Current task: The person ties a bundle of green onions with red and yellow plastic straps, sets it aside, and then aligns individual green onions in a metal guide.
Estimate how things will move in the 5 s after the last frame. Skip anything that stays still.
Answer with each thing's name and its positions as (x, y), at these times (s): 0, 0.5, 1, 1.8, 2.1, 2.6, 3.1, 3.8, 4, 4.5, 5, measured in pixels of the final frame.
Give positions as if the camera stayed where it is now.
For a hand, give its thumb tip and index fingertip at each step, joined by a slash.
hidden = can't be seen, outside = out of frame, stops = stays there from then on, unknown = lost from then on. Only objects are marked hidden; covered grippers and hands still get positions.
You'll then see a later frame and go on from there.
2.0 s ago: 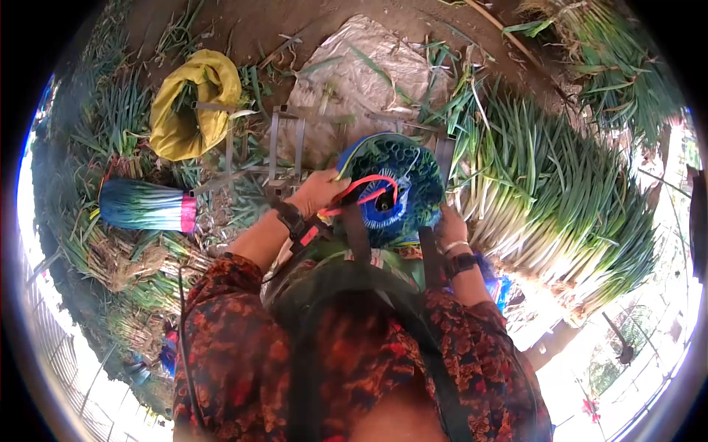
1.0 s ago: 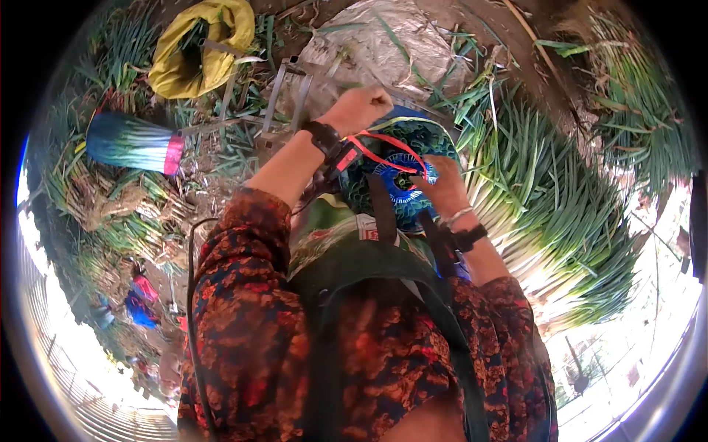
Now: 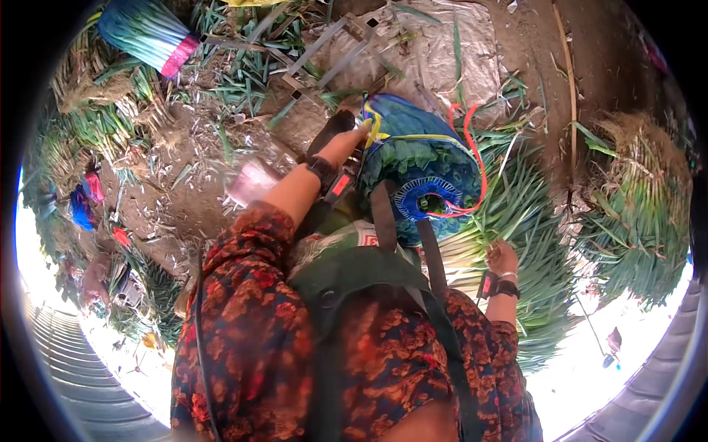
blue mesh bag of green onions: (418, 168) (420, 170) (403, 170) (453, 250) (438, 229) (469, 392) (432, 208) (469, 252) (445, 208) (442, 190) (448, 190)
red plastic strap: (478, 166) (478, 166) (478, 166) (478, 166) (478, 166) (478, 166) (478, 166) (478, 166) (478, 166) (510, 204) (529, 226)
yellow plastic strap: (374, 127) (385, 93) (371, 94) (522, 147) (498, 195) (631, 339) (468, 244) (579, 256) (510, 231) (521, 148) (502, 162)
left hand: (371, 129)/(373, 140) (382, 105)/(386, 111) (324, 122)/(333, 124) (545, 206)/(508, 212) (502, 192)/(487, 188) (559, 412)/(506, 386) (432, 221)/(433, 219) (485, 214)/(468, 214) (485, 191)/(460, 204) (475, 153)/(457, 180) (461, 144)/(438, 165)
right hand: (494, 244)/(493, 241) (489, 157)/(485, 156) (409, 119)/(402, 123) (507, 213)/(498, 196) (495, 220)/(483, 245) (602, 434)/outside (470, 275)/(476, 276) (597, 315)/(597, 292) (527, 250)/(527, 242) (457, 194)/(454, 193) (480, 222)/(478, 226)

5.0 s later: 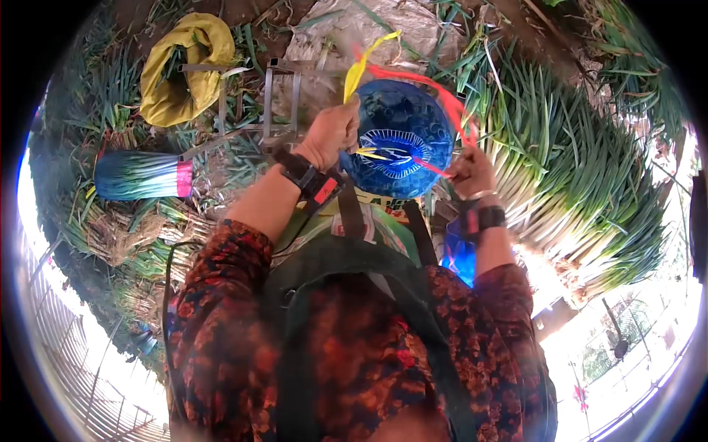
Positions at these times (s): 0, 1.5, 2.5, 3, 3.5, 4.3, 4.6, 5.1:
blue mesh bag of green onions: (396, 138) (396, 138) (396, 128) (403, 128) (402, 137) (381, 137) (359, 140) (328, 134)
red plastic strap: (451, 108) (336, 113) (437, 101) (454, 91) (449, 132) (432, 166) (391, 185) (313, 158)
yellow plastic strap: (356, 83) (422, 148) (365, 130) (385, 124) (364, 156) (403, 189) (402, 201) (334, 172)
left hand: (356, 96)/(351, 127) (340, 125)/(337, 156) (387, 114)/(406, 132) (408, 107)/(416, 105) (348, 134)/(356, 149) (398, 193)/(400, 188) (393, 196)/(397, 190) (361, 170)/(363, 161)
right hand: (468, 144)/(468, 149) (462, 146)/(462, 145) (416, 176)/(416, 174) (398, 122)/(392, 127) (466, 154)/(466, 153) (423, 188)/(422, 179) (415, 197)/(423, 191) (383, 180)/(378, 155)

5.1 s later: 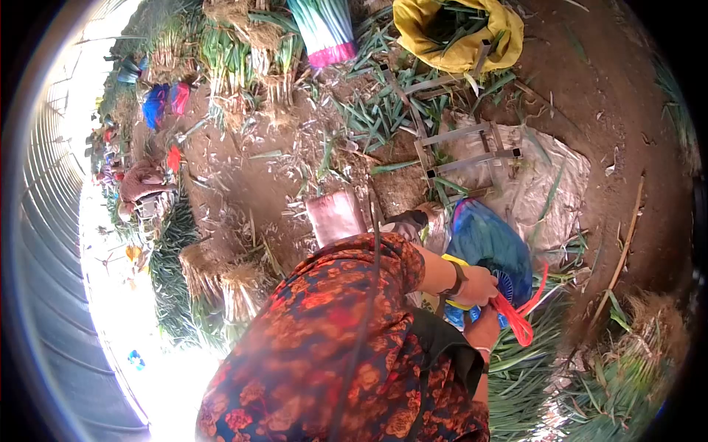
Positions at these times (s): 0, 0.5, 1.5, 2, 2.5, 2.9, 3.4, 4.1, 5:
blue mesh bag of green onions: (487, 254) (482, 251) (456, 231) (436, 233) (423, 212) (415, 210) (366, 123) (318, 52) (291, 51)
red plastic strap: (514, 318) (514, 305) (493, 274) (454, 295) (455, 260) (445, 263) (401, 131) outside outside
yellow plastic strap: (456, 271) (450, 277) (447, 280) (424, 272) (400, 264) (379, 223) (339, 149) (306, 32) (253, 5)
left hand: (474, 302)/(480, 298) (445, 327)/(450, 322) (412, 303)/(419, 297) (377, 278)/(390, 278) (367, 265)/(378, 261) (338, 251)/(349, 247) (234, 113)/(246, 109) (190, 25)/(195, 21) (176, 87)/(178, 83)
right hand: (466, 314)/(484, 302) (448, 330)/(454, 331) (403, 321)/(418, 318) (384, 282)/(401, 284) (362, 272)/(379, 273) (359, 270)/(374, 270) (226, 117)/(237, 122) (192, 25)/(195, 19) (400, 214)/(408, 216)

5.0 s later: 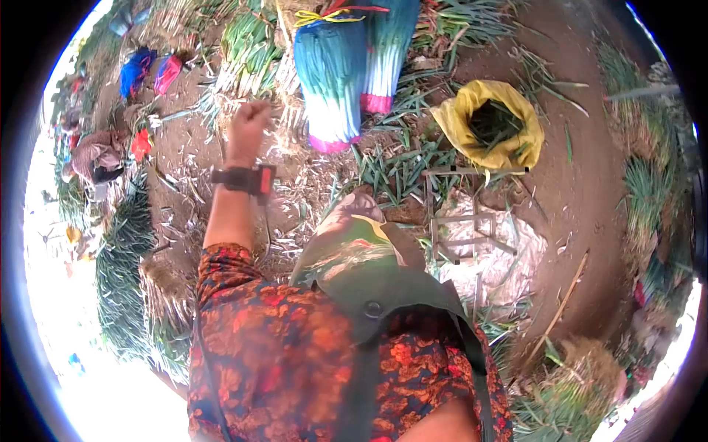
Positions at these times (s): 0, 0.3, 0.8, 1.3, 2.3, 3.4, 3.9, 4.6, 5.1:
small stool with pink seat: (329, 261) (329, 261) (329, 261) (329, 261) (329, 261) (329, 261) (329, 261) (329, 261) (331, 247)
left hand: (269, 112)/(270, 105) (285, 435)/outside unknown
right hand: (455, 304)/(456, 303) (466, 337)/(466, 336) (453, 348)/(452, 345) (332, 396)/(332, 395) (399, 412)/(400, 411) (377, 392)/(375, 390) (361, 373)/(363, 372) (379, 371)/(378, 370) (381, 302)/(379, 298)

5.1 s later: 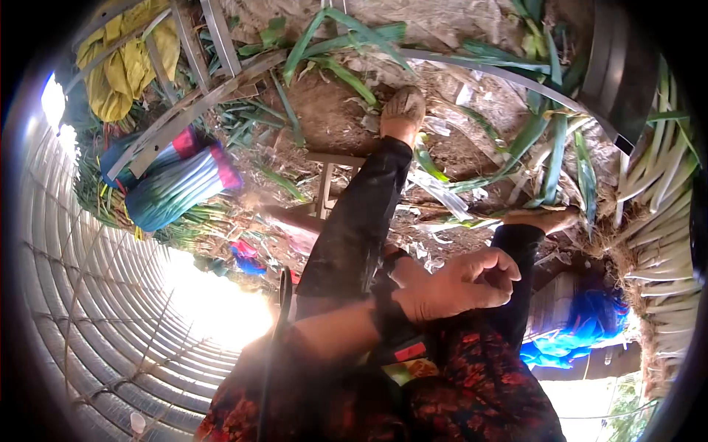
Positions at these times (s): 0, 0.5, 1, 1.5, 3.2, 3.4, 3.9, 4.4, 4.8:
metal guide frame: (354, 50) (354, 50) (354, 50) (348, 3) (448, 15) (372, 39) (328, 23) (312, 21) (285, 11)
small stool with pink seat: (312, 215) (271, 236) (312, 310) hidden hidden hidden hidden hidden hidden
left hand: (504, 300)/(512, 280) (522, 304)/(537, 282) (557, 343)/(577, 314) (603, 356)/(619, 328) (275, 202)/(269, 196) (320, 156)/(324, 143) (320, 87)/(339, 79) (279, 85)/(293, 74) (270, 89)/(288, 91)
right hand: (377, 214)/(374, 209) (359, 246)/(352, 236) (444, 219)/(435, 201) (627, 90)/(631, 90) (592, 255)/(594, 245) (568, 256)/(572, 249) (563, 216)/(566, 215) (532, 125)/(553, 125) (515, 36)/(525, 30)

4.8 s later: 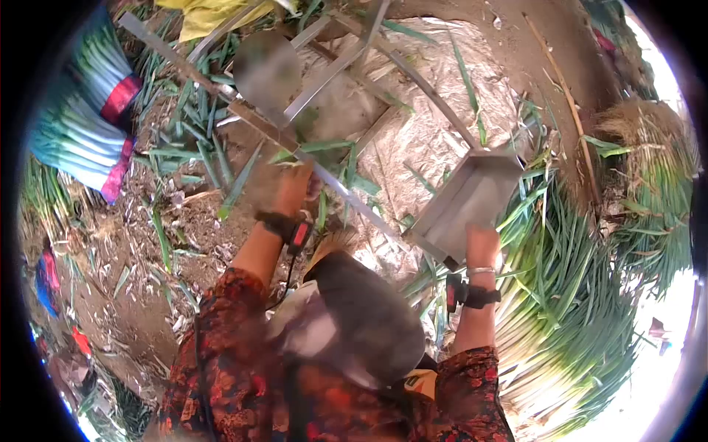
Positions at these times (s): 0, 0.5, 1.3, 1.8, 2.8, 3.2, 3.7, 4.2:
metal guide frame: (360, 127) (348, 98) (440, 203) (449, 197) (449, 200) (446, 195) (457, 194) (457, 194)
left hand: (311, 161)/(315, 175) (324, 97)/(311, 87) (454, 209)/(427, 186) (462, 252)/(467, 226) (491, 268)/(487, 244) (492, 264)/(486, 242) (489, 267)/(483, 244) (523, 430)/(529, 422)
right hand: (466, 228)/(469, 226) (429, 196)/(455, 174) (513, 318)/(532, 296) (504, 318)/(509, 308) (502, 321)/(501, 321) (501, 321)/(500, 318) (508, 438)/(509, 429) (435, 430)/(430, 428)

